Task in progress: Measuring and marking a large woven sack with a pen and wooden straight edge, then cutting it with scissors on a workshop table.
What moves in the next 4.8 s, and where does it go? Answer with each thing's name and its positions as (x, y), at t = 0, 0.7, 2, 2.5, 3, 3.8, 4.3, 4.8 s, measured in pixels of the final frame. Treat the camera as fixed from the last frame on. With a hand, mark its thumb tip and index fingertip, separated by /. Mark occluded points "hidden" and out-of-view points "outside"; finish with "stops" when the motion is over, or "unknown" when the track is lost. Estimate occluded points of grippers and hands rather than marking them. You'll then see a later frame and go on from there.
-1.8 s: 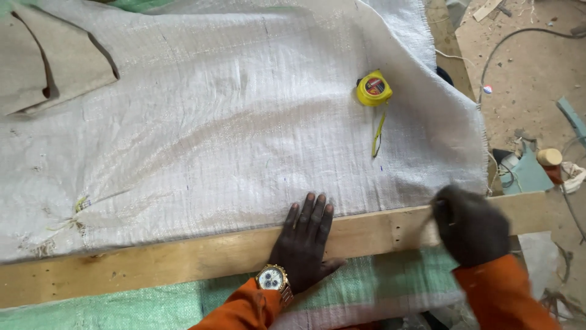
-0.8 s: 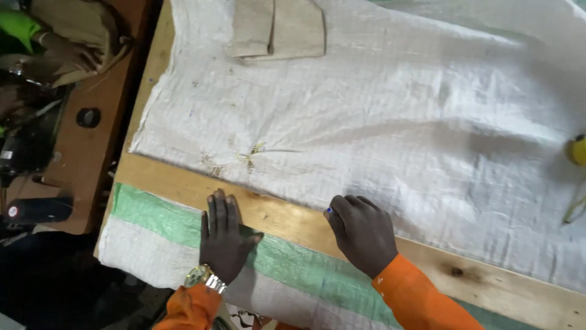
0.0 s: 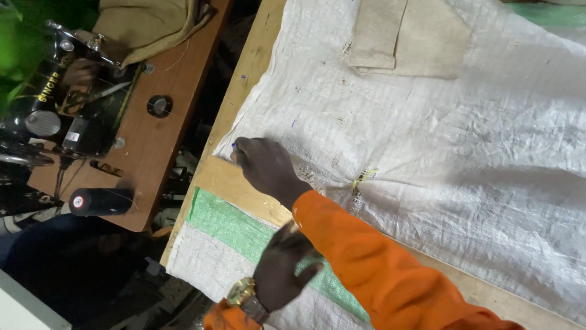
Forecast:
long wooden straight edge: (462, 287) (462, 287) (462, 287) (499, 307) (505, 320) (527, 265) (513, 267) (510, 262)
blue ballpoint pen: (233, 147) (246, 161) outside outside stops
left hand: (320, 261)/(315, 234) (235, 189)/(211, 165) (265, 215)/(247, 190) (368, 283)/(387, 242) (400, 297)/(432, 274) (430, 239)/(461, 222) (418, 244)/(444, 224) (420, 239)/(444, 216)
right hand: (244, 153)/(245, 163) (240, 161)/(244, 163) outside outside outside outside outside outside

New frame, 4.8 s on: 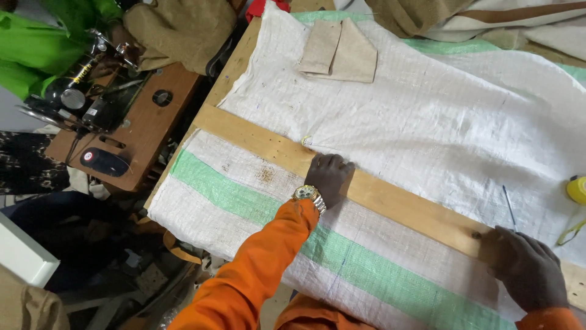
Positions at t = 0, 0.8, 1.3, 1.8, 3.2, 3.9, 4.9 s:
long wooden straight edge: (403, 207) (394, 206) (384, 204) (378, 204) (388, 208) (395, 208) (381, 219)
left hand: (335, 184)/(349, 164) (338, 182)/(351, 166) (331, 194)/(347, 166) (328, 193)/(347, 166) (323, 187)/(341, 165) (329, 187)/(341, 165) (285, 152)/(249, 124)
right hand: (490, 265)/(497, 230) (490, 260)/(492, 225) (483, 266)/(490, 226) (485, 267)/(490, 228) (479, 266)/(483, 224) (484, 260)/(478, 231) (468, 228)/(461, 189)

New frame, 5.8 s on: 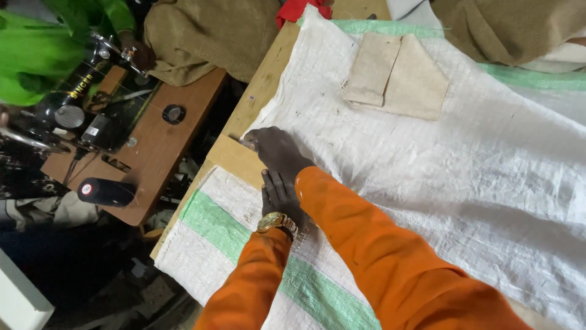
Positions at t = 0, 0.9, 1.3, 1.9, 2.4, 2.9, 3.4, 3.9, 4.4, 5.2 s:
blue ballpoint pen: (245, 142) (255, 143) (316, 174) (388, 214) (486, 270) (578, 324) outside outside outside outside
left hand: (288, 182)/(281, 174) (325, 206)/(280, 167) (330, 209)/(283, 169) (328, 208)/(284, 170) (325, 206)/(287, 175) (314, 203)/(282, 170) outside/(538, 296) outside outside outside
right hand: (252, 144)/(250, 141) (263, 142)/(254, 134) (319, 169)/(313, 164) (410, 218)/(401, 217) (530, 282)/(501, 273) outside outside outside outside outside

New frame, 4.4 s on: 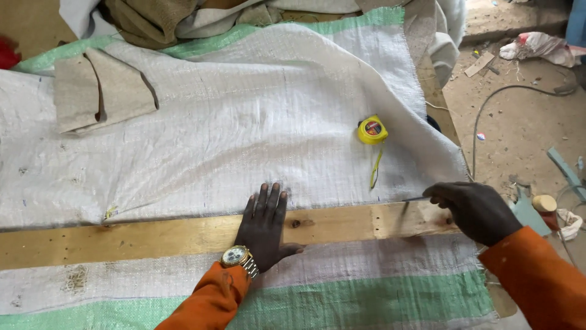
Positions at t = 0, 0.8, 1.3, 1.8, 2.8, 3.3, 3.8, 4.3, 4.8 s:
blue ballpoint pen: (419, 198) (477, 194) (423, 196) (219, 312) stops
black-handled scissors: hidden hidden hidden hidden hidden hidden (438, 49) (338, 107) (338, 107)
white woven sack with green stripes: (224, 179) (224, 179) (224, 179) (224, 179) (224, 178) (230, 177) (227, 165) (235, 173) (233, 165)
left hand: (306, 249)/(284, 193) (306, 250)/(286, 195) (305, 251)/(286, 195) (306, 251)/(286, 196) (297, 194)/(281, 150) (301, 154)/(293, 119) (296, 132)/(283, 93) (219, 124)/(193, 91) (168, 98)/(138, 72)
right hand: (462, 200)/(429, 196) (514, 202)/(487, 193) (449, 206)/(430, 195) (442, 162)/(433, 156) (437, 110)/(431, 101) (443, 108)/(448, 108) (444, 71)/(441, 71) (357, 94)/(357, 105) (350, 64)/(358, 64)

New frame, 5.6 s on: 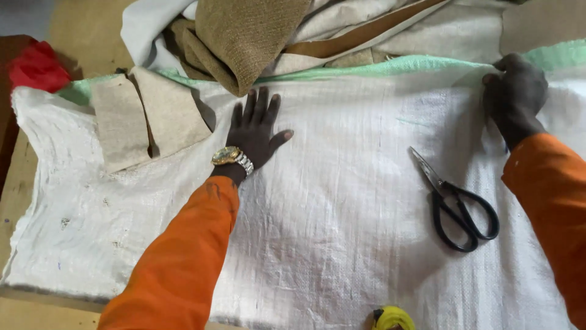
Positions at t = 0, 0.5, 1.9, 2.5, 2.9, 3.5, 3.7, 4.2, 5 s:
long wooden straight edge: (50, 314) (50, 314) (50, 314) (50, 314) (50, 314) (50, 314) (50, 314) outside outside
yellow tape measure: (394, 320) (394, 320) (394, 320) (394, 320) (385, 321) outside outside outside outside
white woven sack with green stripes: (307, 238) (289, 254) stops
left hand: (291, 134)/(277, 97) (273, 246)/(253, 199) outside outside outside outside outside outside outside
right hand: (490, 77)/(495, 68) (384, 272)/(385, 225) outside outside outside/(374, 311) outside outside outside outside/(313, 322)

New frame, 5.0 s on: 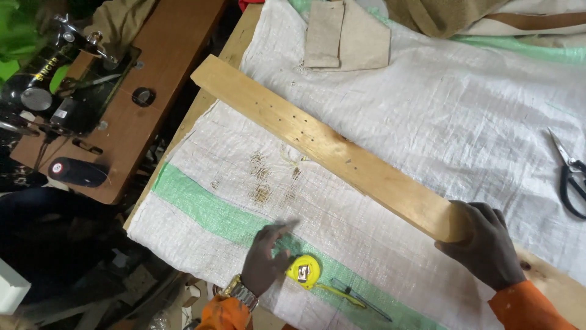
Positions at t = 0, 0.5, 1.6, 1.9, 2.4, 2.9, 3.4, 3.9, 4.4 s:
long wooden straight edge: (426, 211) (419, 200) (428, 211) (430, 210) (422, 209) (418, 204) (418, 206) (428, 208) (431, 210)
left hand: (293, 248)/(291, 226) (251, 170)/(233, 141) (226, 135)/(202, 108) (231, 141)/(208, 113) (238, 133)/(212, 109) (232, 135)/(206, 107) (236, 135)/(209, 108) (244, 130)/(217, 110) (242, 128)/(203, 110)
right hand: (439, 247)/(452, 207) (438, 236)/(447, 196) (431, 236)/(439, 197) (431, 237)/(438, 192) (429, 230)/(439, 193) (432, 227)/(439, 190) (430, 228)/(438, 192) (431, 230)/(439, 191) (428, 234)/(439, 192)

